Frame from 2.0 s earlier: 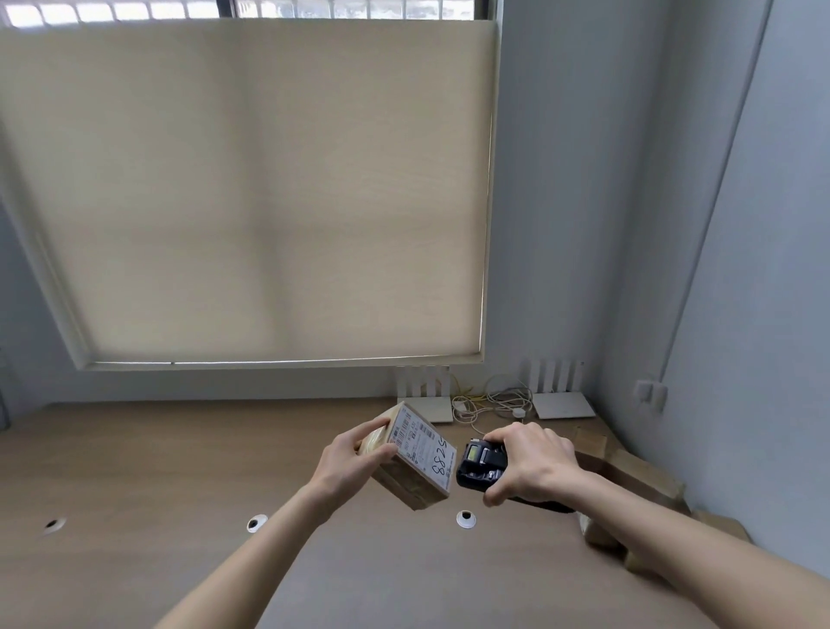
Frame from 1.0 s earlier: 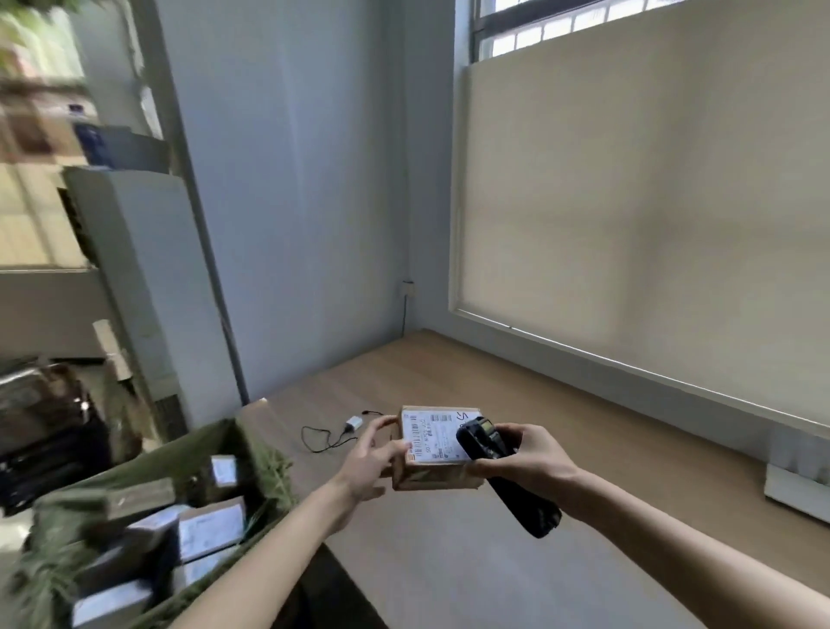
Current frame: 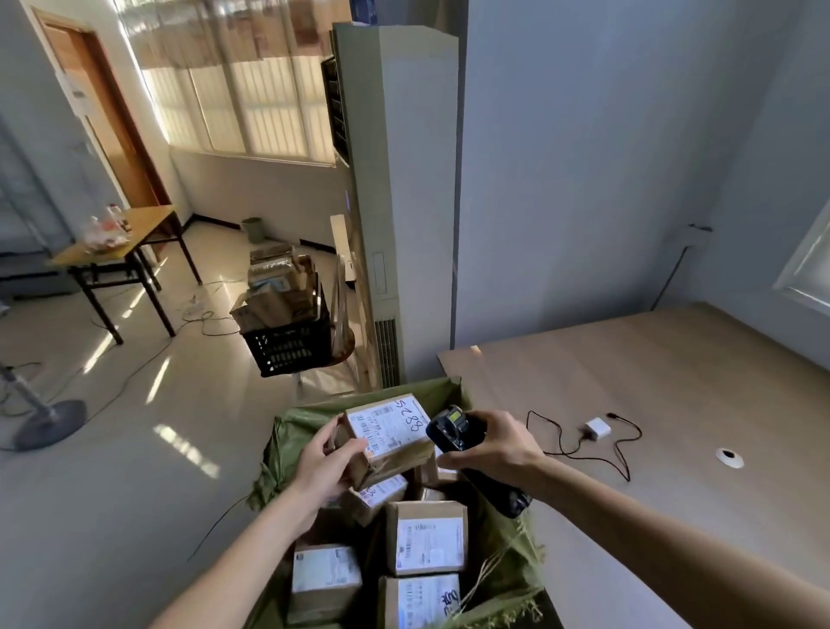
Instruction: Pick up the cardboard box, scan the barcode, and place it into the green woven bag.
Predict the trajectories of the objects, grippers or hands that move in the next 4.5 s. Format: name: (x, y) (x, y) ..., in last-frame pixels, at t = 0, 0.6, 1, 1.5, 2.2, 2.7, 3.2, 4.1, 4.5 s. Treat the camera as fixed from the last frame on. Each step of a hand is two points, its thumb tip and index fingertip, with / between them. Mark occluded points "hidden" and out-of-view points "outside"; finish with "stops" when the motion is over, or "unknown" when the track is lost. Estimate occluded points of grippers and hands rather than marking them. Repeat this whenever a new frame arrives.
black handheld barcode scanner: (477, 463) (474, 441) (643, 517) hidden hidden hidden hidden hidden hidden
small cardboard box with hand-numbered label: (385, 438) (326, 517) stops
left hand: (365, 443)/(343, 415) (366, 406)/(361, 396) (520, 410)/(518, 383) unknown
right hand: (439, 463)/(452, 439) (439, 438)/(458, 418) (585, 502)/(612, 467) unknown

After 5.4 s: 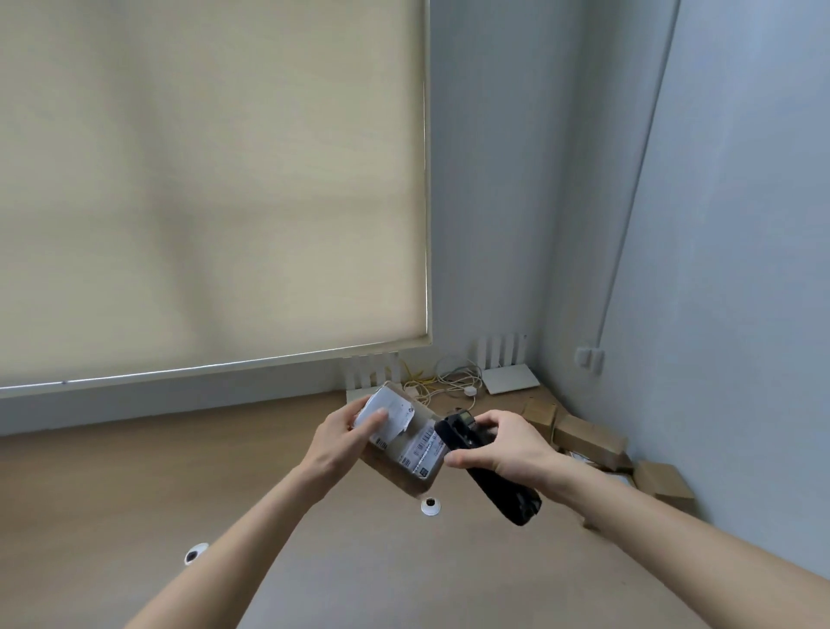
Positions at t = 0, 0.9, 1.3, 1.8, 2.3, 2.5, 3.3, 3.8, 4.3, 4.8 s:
black handheld barcode scanner: (488, 467) (467, 456) (416, 474) outside hidden hidden hidden hidden hidden outside
small cardboard box with two white labels: (401, 438) (344, 434) (289, 467) outside hidden hidden hidden hidden hidden hidden
left hand: (385, 411)/(390, 400) (324, 403)/(315, 392) (258, 439)/(252, 421) outside unknown
right hand: (443, 466)/(464, 435) (446, 482)/(447, 429) (401, 509)/(400, 453) outside unknown

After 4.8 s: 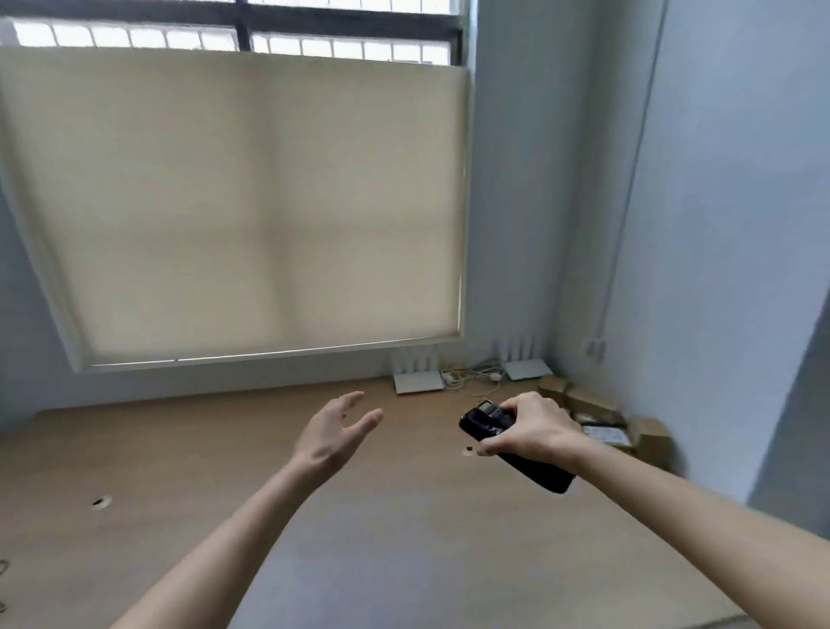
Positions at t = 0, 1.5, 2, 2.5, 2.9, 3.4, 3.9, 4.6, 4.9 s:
black handheld barcode scanner: (515, 446) (638, 390) (606, 391) (609, 395) (582, 372) (526, 362) (512, 373) (509, 366) (503, 366)
larger cardboard box marked 5288: (554, 389) (554, 389) (563, 387) (553, 390) (526, 360) (474, 349) (439, 368) (426, 381) (414, 384)
left hand: (380, 413)/(363, 395) (571, 372)/(556, 368) (571, 382)/(557, 375) (563, 381)/(549, 376) (530, 344)/(514, 344) (463, 333)/(459, 334) (435, 334)/(425, 344) (432, 352)/(418, 346) (420, 355)/(407, 348)
right hand: (472, 452)/(489, 425) (616, 385)/(628, 385) (591, 387)/(600, 385) (595, 392)/(602, 388) (566, 368)/(571, 363) (509, 356)/(510, 349) (496, 377)/(487, 361) (498, 378)/(485, 360) (492, 382)/(487, 364)

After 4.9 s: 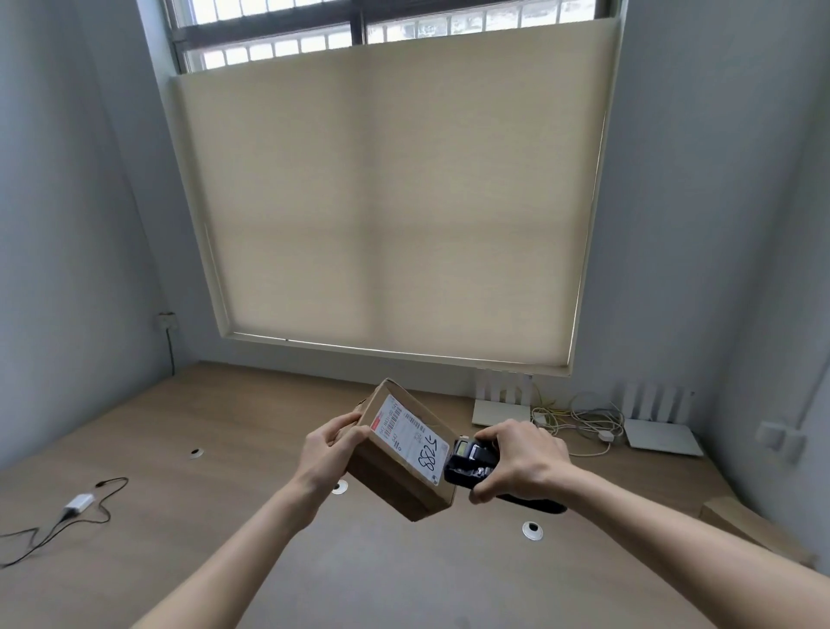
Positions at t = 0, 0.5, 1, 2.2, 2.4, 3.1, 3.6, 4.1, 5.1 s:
black handheld barcode scanner: (499, 475) (451, 486) (177, 524) outside outside outside outside (140, 612) outside
larger cardboard box marked 5288: (401, 449) (357, 457) (109, 508) outside outside outside outside hidden hidden
left hand: (369, 430)/(369, 411) (313, 443)/(309, 428) outside outside outside outside outside (44, 530)/(75, 489) (624, 545)/(614, 518)
right hand: (470, 498)/(478, 463) (410, 494)/(427, 467) (111, 542)/(149, 497) outside outside outside outside (95, 607)/(145, 558) outside

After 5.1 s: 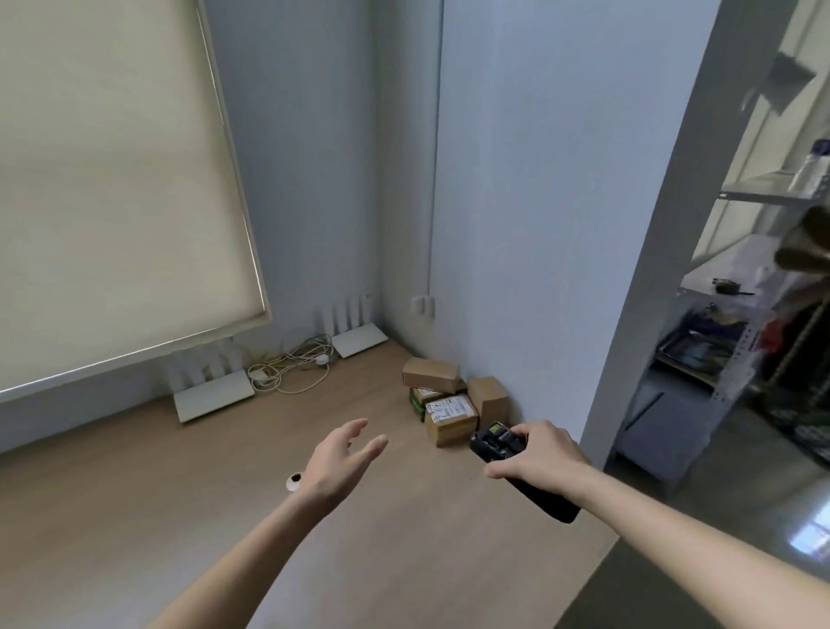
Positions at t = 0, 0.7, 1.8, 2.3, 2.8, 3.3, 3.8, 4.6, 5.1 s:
black handheld barcode scanner: (523, 471) (477, 376) (456, 355) (454, 354) (469, 364) (498, 383) (449, 412) (384, 440) (188, 554)
flat taped cardboard box: (431, 375) (431, 375) (420, 355) (400, 350) (396, 352) (407, 374) (335, 396) (248, 425) outside
left hand: (385, 437)/(368, 420) (409, 357)/(395, 353) (401, 337)/(395, 350) (377, 347)/(375, 342) (360, 364)/(356, 352) (373, 384)/(362, 350) (296, 424)/(294, 367) (202, 465)/(179, 409) outside
right hand: (479, 473)/(499, 447) (454, 366)/(468, 370) (436, 342)/(452, 344) (429, 338)/(448, 334) (439, 353)/(455, 333) (471, 392)/(466, 358) (414, 430)/(414, 411) (338, 469)/(347, 446) (97, 623)/(125, 558)

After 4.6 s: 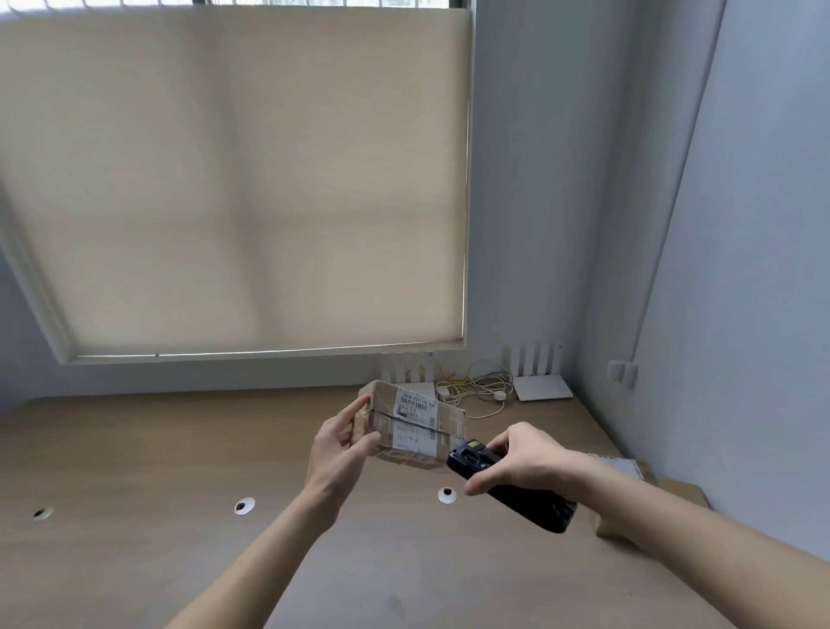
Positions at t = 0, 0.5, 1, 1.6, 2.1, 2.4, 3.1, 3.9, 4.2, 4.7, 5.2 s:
black handheld barcode scanner: (510, 485) (351, 496) outside outside outside outside outside outside (247, 506) (543, 560) (660, 514)
flat taped cardboard box: (410, 425) (247, 468) outside hidden outside outside outside hidden hidden hidden hidden
left hand: (375, 441)/(373, 397) (206, 486)/(195, 444) outside unknown
right hand: (462, 489)/(478, 475) (301, 507)/(322, 478) outside outside outside outside outside outside (200, 510)/(244, 484) (496, 540)/(531, 528) (618, 491)/(650, 488)

